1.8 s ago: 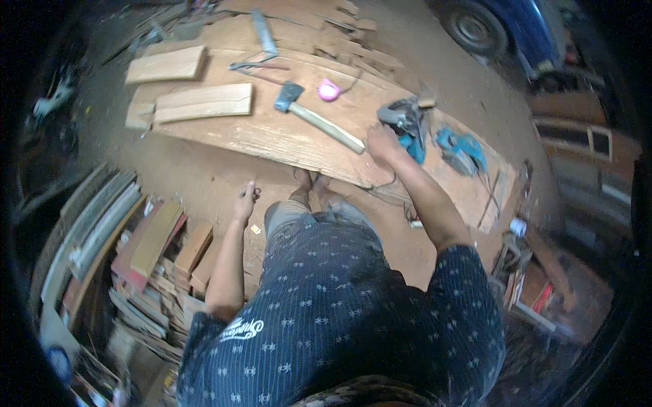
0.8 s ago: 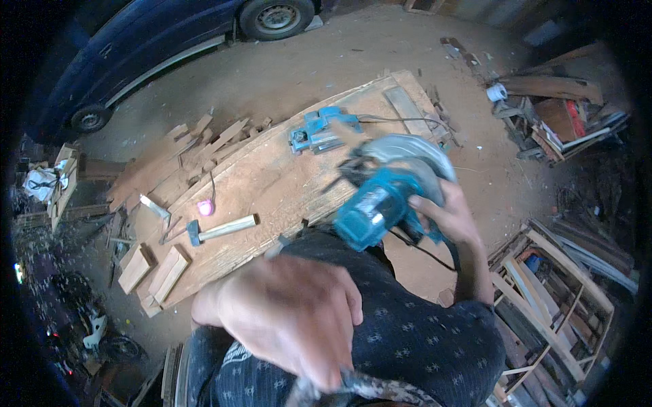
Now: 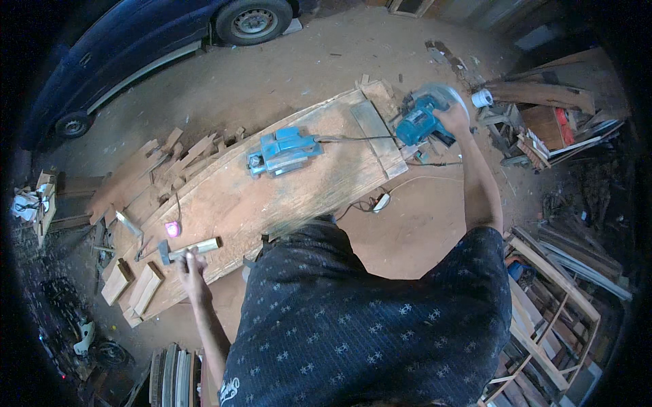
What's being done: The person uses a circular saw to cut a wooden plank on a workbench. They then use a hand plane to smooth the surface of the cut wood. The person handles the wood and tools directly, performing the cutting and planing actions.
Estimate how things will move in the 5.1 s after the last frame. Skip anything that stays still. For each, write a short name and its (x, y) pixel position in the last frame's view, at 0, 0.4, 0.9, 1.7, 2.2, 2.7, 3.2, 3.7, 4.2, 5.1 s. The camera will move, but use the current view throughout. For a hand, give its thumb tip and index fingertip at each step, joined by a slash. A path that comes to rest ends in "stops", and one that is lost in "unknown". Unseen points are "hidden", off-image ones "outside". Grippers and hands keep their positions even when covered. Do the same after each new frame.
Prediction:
teal circular saw: (428, 114) (380, 104) (373, 107) stops
blue electric hand planer: (285, 153) (285, 153) (285, 153) (289, 174) (307, 181) (301, 187) (307, 180) (311, 175) (261, 234) (208, 248)
wooden-handled hatchet: (187, 249) (187, 249) (187, 249) (187, 249) (187, 249) (187, 249) (187, 249) (187, 249) (208, 227) (174, 253)
light wooden plank: (146, 288) (146, 288) (146, 288) (146, 288) (146, 288) (146, 288) (146, 288) (146, 288) (146, 288) (157, 297)
left hand: (188, 253)/(189, 247) (228, 274)/(226, 279) (244, 283)/(245, 287) (234, 281)/(235, 282) (315, 191)/(310, 170) (317, 197)/(318, 181) (338, 209)/(335, 206) (246, 274)/(239, 275) (195, 228)/(189, 232) (190, 284)/(170, 280)
right hand: (434, 112)/(440, 98) (396, 109)/(393, 91) (392, 118)/(388, 101) (309, 182)/(305, 169) (390, 135)/(395, 132) (405, 171)/(408, 171) (334, 204)/(331, 183) (303, 188)/(304, 181) (239, 249)/(246, 241) (183, 265)/(194, 264)

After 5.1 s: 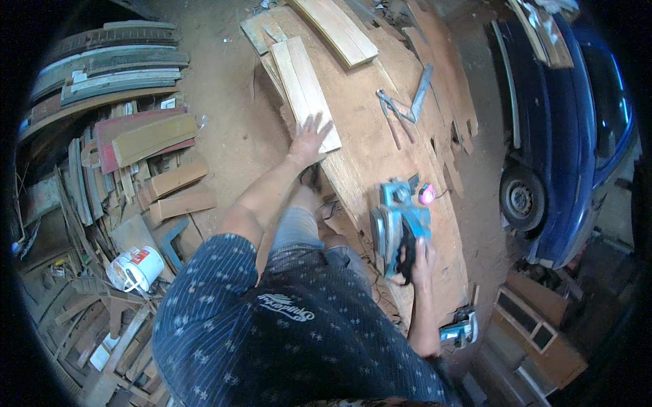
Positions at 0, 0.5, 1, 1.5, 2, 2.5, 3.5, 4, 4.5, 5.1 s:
blue electric hand planer: (399, 228) (345, 166) (305, 73) (308, 83) (336, 149) (302, 67) (354, 177) (325, 115) (290, 37) (341, 166)
light wooden plank: (305, 94) (274, 61) stops
left hand: (324, 152)/(330, 122) (257, 231)/(252, 230) (238, 197)/(239, 198) (262, 139)/(260, 137) (329, 133)/(320, 122) (291, 48)/(296, 36) (334, 93)/(341, 88) (257, 249)/(255, 254) (236, 170)/(238, 171) (283, 185)/(282, 186)
right hand: (417, 237)/(408, 242) (351, 168)/(351, 173) (310, 64)/(313, 74) (315, 75)/(312, 85) (345, 159)/(345, 168) (309, 58)/(312, 68) (371, 185)/(371, 198) (337, 115)/(336, 129) (293, 19)/(293, 33) (355, 177)/(354, 184)

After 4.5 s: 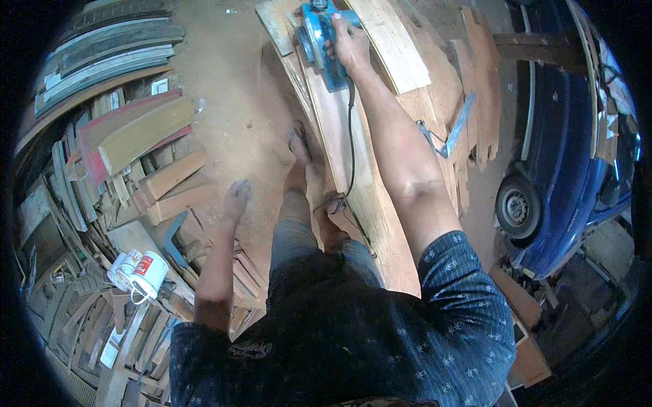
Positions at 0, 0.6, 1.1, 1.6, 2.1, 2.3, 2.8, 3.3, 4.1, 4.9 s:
blue electric hand planer: (326, 41) (369, 206) (322, 62) (342, 133) (356, 161) (337, 97) (331, 61) (370, 205) (319, 35) (364, 176)
left hand: (247, 183)/(248, 182) (298, 202)/(296, 200) (337, 179)/(329, 182) outside (440, 350)/(439, 368) (324, 217)/(336, 215) (278, 147)/(284, 148) (290, 187)/(290, 191) (295, 148)/(299, 155) (264, 227)/(269, 228)
right hand: (335, 17)/(330, 33) (383, 223)/(379, 225) (332, 43)/(334, 57) (367, 124)/(359, 134) (372, 166)/(367, 175) (352, 87)/(347, 101) (327, 45)/(331, 60) (379, 217)/(376, 216) (322, 18)/(320, 33) (379, 178)/(374, 181)

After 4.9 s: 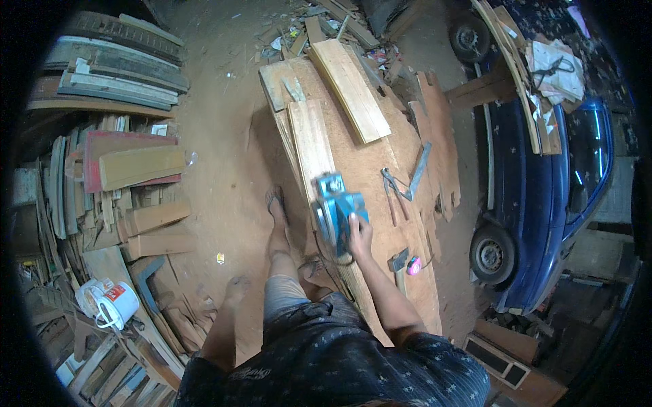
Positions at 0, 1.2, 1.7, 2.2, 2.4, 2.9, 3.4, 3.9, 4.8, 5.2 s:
blue electric hand planer: (338, 214) (358, 263) (375, 251) (381, 266) stops
light wooden plank: (312, 148) (318, 166) (308, 210) (334, 317) (331, 245) (333, 255) (551, 244) (517, 97) (310, 249) (338, 256)
left hand: (242, 274)/(247, 276) (312, 205)/(308, 212) (283, 238)/(272, 229) (320, 328)/(330, 315) (352, 378)/(361, 363) (310, 302)/(308, 296) (260, 284)/(259, 283) (224, 240)/(225, 240) (300, 251)/(295, 244) (320, 255)/(312, 250)
right hand: (352, 215)/(347, 222) (370, 259)/(361, 266) (368, 233)/(378, 228) (322, 284)/(326, 258) (333, 269)/(345, 241) (328, 257)/(340, 241) (551, 240)/(540, 237) (494, 151)/(499, 147) (404, 350)/(411, 317) outside

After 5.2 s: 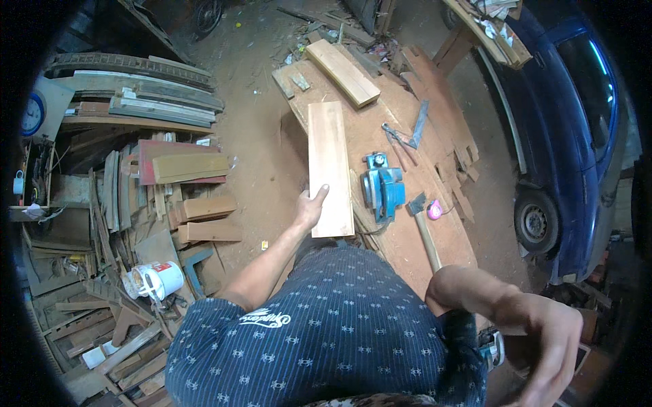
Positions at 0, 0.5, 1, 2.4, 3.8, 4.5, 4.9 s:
blue electric hand planer: (382, 189) (382, 189) (382, 187) (384, 182) (387, 187) (364, 194) (334, 147)
light wooden plank: (330, 168) (316, 171) (318, 149) (316, 129) (320, 145) (312, 126) (312, 126)
left hand: (327, 186)/(324, 189) (312, 185)/(309, 194) (311, 157)/(317, 161) (301, 128)/(312, 129) (320, 168)/(321, 168) (307, 152)/(302, 147) (194, 207)/(193, 176)
right hand: outside (540, 318)/(544, 309) (385, 196)/(396, 187) (558, 373)/(601, 329) (393, 176)/(389, 188) (365, 184)/(366, 190) (330, 127)/(333, 138)

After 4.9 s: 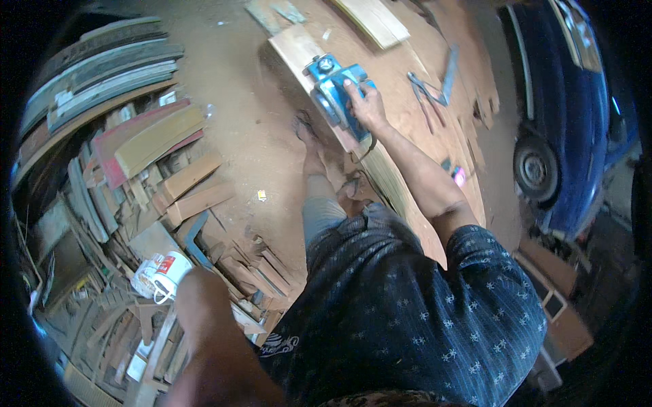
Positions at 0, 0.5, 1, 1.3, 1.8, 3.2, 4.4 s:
blue electric hand planer: (341, 96) (299, 32) (370, 128) (391, 165) (397, 171) (289, 40) (384, 170)
left hand: (269, 386)/(264, 392) (296, 186)/(291, 182) (324, 148)/(318, 145) (329, 130)/(319, 126) (328, 129)/(314, 119) (271, 181)/(266, 181) (370, 155)/(370, 135)
right hand: (346, 83)/(347, 93) (294, 8)/(296, 22) (382, 127)/(375, 137) (407, 168)/(401, 177) (407, 185)/(405, 183) (273, 23)/(283, 27) (389, 180)/(389, 177)

